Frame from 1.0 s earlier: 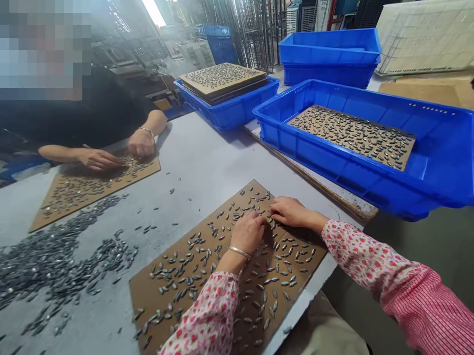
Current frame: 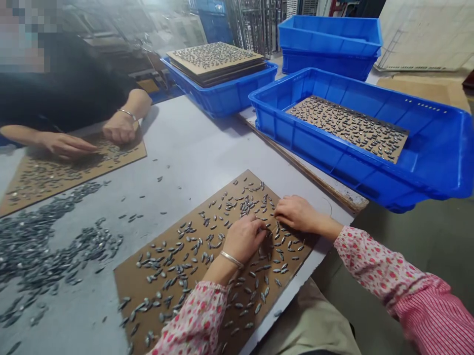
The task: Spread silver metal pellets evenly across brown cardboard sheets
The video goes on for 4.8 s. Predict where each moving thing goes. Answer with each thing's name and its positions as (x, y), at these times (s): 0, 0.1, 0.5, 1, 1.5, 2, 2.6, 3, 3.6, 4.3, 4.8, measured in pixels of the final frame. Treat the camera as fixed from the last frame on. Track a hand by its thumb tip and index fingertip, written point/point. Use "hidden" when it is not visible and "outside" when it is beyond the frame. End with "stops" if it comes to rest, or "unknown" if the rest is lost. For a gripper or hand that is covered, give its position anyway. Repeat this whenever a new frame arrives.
left hand: (265, 228)/(264, 230) (266, 231)/(265, 232) (267, 233)/(264, 235) (269, 220)/(268, 221) (274, 216)/(271, 219) (268, 218)/(267, 220) (269, 213)/(268, 215) (260, 211)/(258, 212) (259, 206)/(259, 205) (260, 209)/(260, 213) (259, 203)/(259, 205)
right hand: (276, 220)/(279, 221) (281, 211)/(281, 212) (283, 215)/(282, 216) (282, 211)/(282, 212) (285, 210)/(285, 211) (276, 212)/(278, 215) (278, 205)/(277, 206) (270, 203)/(272, 202) (272, 197)/(273, 199) (265, 195)/(263, 196) (266, 194)/(263, 194)

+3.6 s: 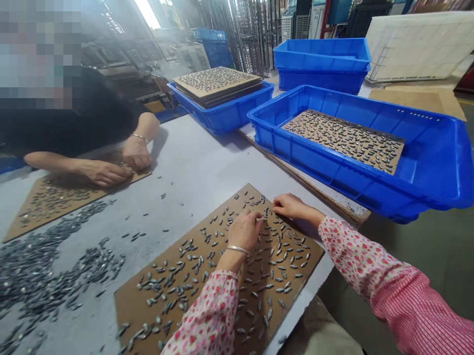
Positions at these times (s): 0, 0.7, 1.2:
right hand: (273, 210)/(275, 212) (266, 208)/(265, 209) (267, 207)/(265, 207)

